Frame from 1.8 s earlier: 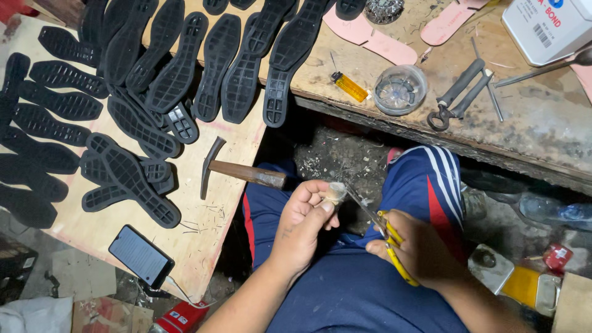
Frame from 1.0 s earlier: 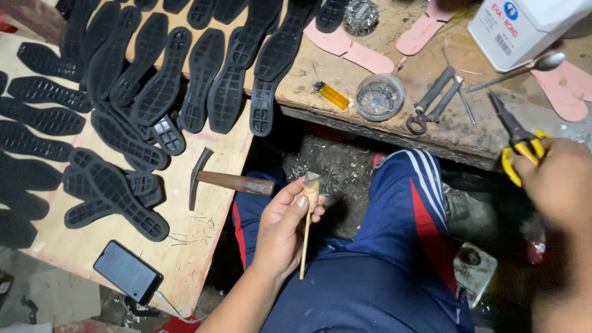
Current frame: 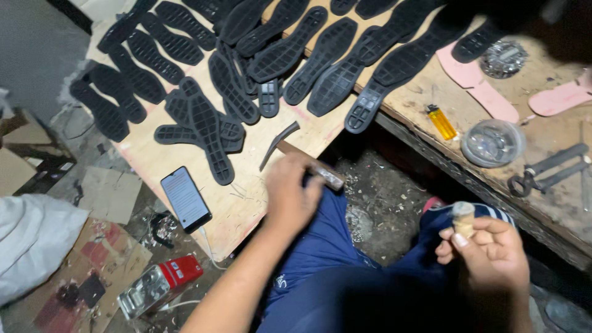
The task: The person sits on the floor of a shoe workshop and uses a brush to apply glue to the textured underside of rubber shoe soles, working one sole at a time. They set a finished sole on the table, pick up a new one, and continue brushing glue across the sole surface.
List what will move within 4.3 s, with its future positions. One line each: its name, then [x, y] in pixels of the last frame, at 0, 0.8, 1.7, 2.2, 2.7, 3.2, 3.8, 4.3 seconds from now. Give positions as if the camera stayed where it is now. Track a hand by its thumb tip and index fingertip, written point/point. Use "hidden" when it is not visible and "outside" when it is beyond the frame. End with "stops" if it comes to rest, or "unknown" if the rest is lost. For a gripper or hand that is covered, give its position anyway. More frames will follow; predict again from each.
wooden-handled glue brush: [464, 222] outside [525, 140] [548, 201] [484, 250] [475, 239] [527, 142] [506, 221]
black rubber shoe sole: [206, 130] [215, 128] [328, 239] [388, 217] [411, 233] [402, 237] [373, 230] [388, 220]
left hand: [315, 183]/[304, 163] [201, 159]/[170, 141] [325, 208]/[345, 191] [355, 205]/[407, 166] [374, 227]/[431, 180] [372, 236]/[421, 189] [339, 218]/[386, 181] [345, 210]/[399, 168]
right hand: [462, 238]/[470, 223] [567, 173]/[567, 162] [511, 138]/[516, 135] [534, 190]/[533, 178] [451, 225]/[464, 215] [463, 217]/[477, 207] [509, 139]/[516, 134] [488, 211]/[493, 197]

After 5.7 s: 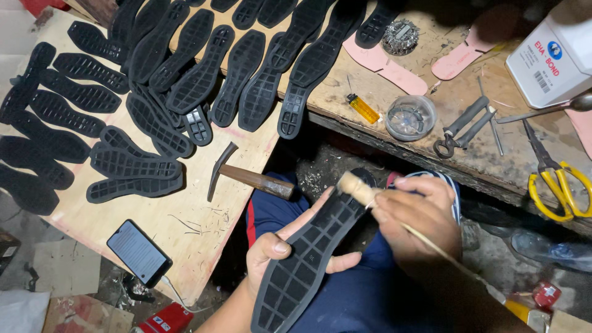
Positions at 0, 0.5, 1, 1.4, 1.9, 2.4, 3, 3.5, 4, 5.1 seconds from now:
wooden-handled glue brush: [402, 225] [436, 122] [450, 122] [398, 202] [403, 204] [375, 257] [371, 266] [367, 261] [430, 206] [405, 191]
black rubber shoe sole: [313, 250] [292, 225] [302, 219] [313, 215] [315, 215] [307, 191] [311, 176] [327, 187] [311, 185] [329, 192]
left hand: [281, 247]/[337, 194] [260, 220]/[306, 187] [270, 224]/[320, 185] [276, 229]/[326, 179] [277, 226]/[326, 176] [273, 198]/[319, 155] [281, 169]/[324, 142] [304, 173]/[339, 155] [282, 181]/[317, 142] [276, 164]/[334, 144]
right hand: [363, 223]/[364, 216] [422, 122]/[424, 119] [428, 121]/[429, 116] [386, 201]/[385, 191] [386, 205]/[383, 196] [361, 242]/[356, 236] [354, 258]/[354, 245] [345, 258]/[342, 246] [412, 196]/[415, 194] [386, 183]/[388, 173]

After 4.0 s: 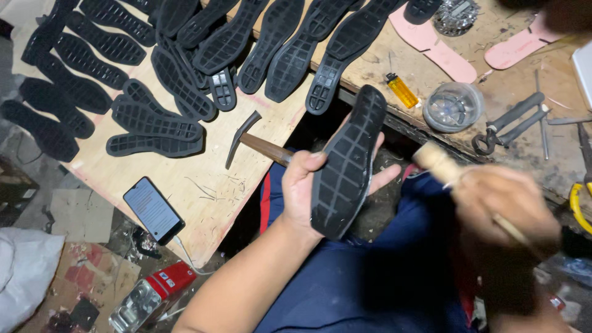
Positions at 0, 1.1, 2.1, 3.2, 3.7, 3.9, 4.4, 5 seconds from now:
wooden-handled glue brush: [476, 202] [450, 182] [415, 224] [384, 266] [410, 243] [396, 249] [411, 247] [441, 225]
black rubber shoe sole: [348, 163] [366, 172] [369, 186] [341, 152] [343, 142] [345, 136] [335, 143] [317, 187]
left hand: [318, 154]/[360, 117] [312, 136]/[378, 122] [322, 150]/[387, 135] [284, 122]/[346, 100] [286, 120]/[346, 90] [295, 123]/[339, 88] [292, 125]/[334, 93] [297, 141]/[326, 130]
right hand: [456, 189]/[461, 187] [429, 171]/[434, 161] [401, 200]/[403, 190] [365, 249]/[362, 246] [380, 237]/[382, 222] [368, 239]/[370, 224] [384, 225]/[386, 217] [386, 236]/[395, 212]

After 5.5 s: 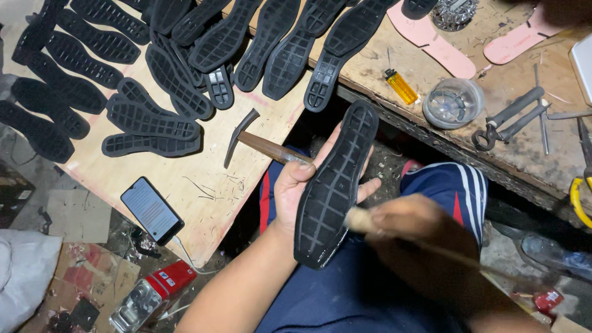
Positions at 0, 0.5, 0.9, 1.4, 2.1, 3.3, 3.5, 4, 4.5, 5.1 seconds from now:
wooden-handled glue brush: [421, 246] [423, 218] [502, 182] [504, 196] [493, 185] [392, 236] [372, 231] [358, 273] [399, 200] [519, 135]
black rubber shoe sole: [335, 185] [348, 199] [338, 208] [336, 219] [337, 215] [345, 169] [348, 175] [352, 172] [353, 195] [341, 210]
left hand: [307, 167]/[351, 122] [317, 189]/[374, 138] [305, 193]/[378, 151] [305, 203]/[371, 167] [307, 201]/[369, 160] [324, 145]/[355, 108] [330, 153]/[361, 118] [334, 159]/[366, 123] [317, 144]/[374, 131] [313, 191]/[374, 150]
right hand: [377, 222]/[389, 206] [393, 200]/[401, 192] [436, 179]/[452, 167] [442, 173]/[458, 160] [420, 174]/[430, 163] [341, 232]/[341, 225] [344, 224]/[345, 218] [330, 236]/[331, 230] [360, 193]/[368, 185] [449, 134]/[460, 121]

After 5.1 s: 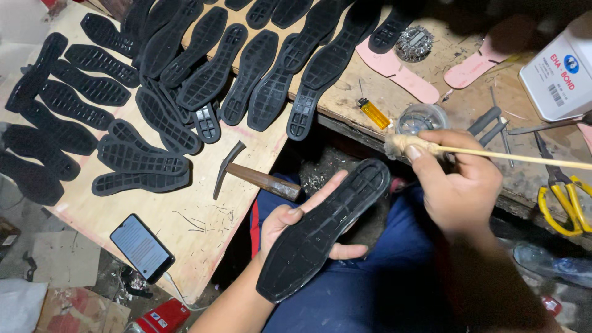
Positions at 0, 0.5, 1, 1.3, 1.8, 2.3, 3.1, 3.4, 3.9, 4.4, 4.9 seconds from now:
wooden-handled glue brush: [467, 153] [446, 191] [399, 209] [351, 259] [379, 214] [363, 251] [423, 198] [417, 193] [412, 196] stops
black rubber shoe sole: [321, 231] [314, 232] [308, 225] [320, 211] [328, 198] [315, 188] [250, 57] outside [277, 34] stops
left hand: [292, 215]/[347, 173] [284, 224]/[339, 182] [280, 212]/[330, 170] [288, 176]/[336, 165] [293, 167]/[341, 155] [275, 163]/[324, 145] [212, 49]/[241, 29] outside [250, 83]/[260, 82] [201, 171]/[176, 158] [142, 168]/[130, 165]
right hand: [410, 155]/[418, 143] [399, 176]/[409, 165] [372, 199]/[378, 190] [324, 227]/[322, 218] [331, 223]/[334, 209] [325, 247]/[325, 236] [410, 202]/[401, 197] [402, 203]/[392, 198] [399, 204]/[390, 200] [395, 208]/[385, 194] [394, 208]/[388, 195]

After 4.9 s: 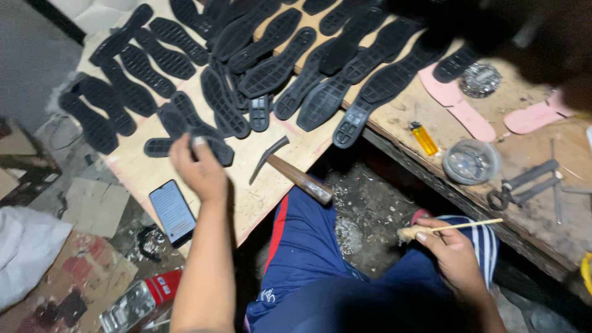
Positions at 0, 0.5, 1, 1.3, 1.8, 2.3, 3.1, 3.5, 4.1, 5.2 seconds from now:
wooden-handled glue brush: [442, 228] [516, 151] [510, 150] [540, 160] [484, 205] [488, 217] [471, 222] [468, 226] [476, 216] [495, 146]
black rubber shoe sole: [194, 137] [272, 239] [319, 214] [337, 195] [361, 214] [355, 230] [351, 246] [352, 244] [337, 239] [335, 221]
left hand: [198, 138]/[187, 132] [232, 165]/[255, 167] [310, 194]/[350, 178] [319, 179]/[363, 159] [346, 215]/[391, 175] [341, 230]/[389, 189] [338, 243]/[387, 205] [339, 256]/[384, 207] [317, 229]/[372, 197] [315, 217]/[360, 183]
right hand: [421, 235]/[417, 220] [489, 157]/[497, 148] [492, 152]/[497, 149] [522, 158]/[517, 157] [445, 200]/[452, 184] [435, 203]/[447, 192] [415, 208]/[421, 197] [422, 204]/[429, 193] [430, 205]/[435, 196] [475, 149]/[483, 144]

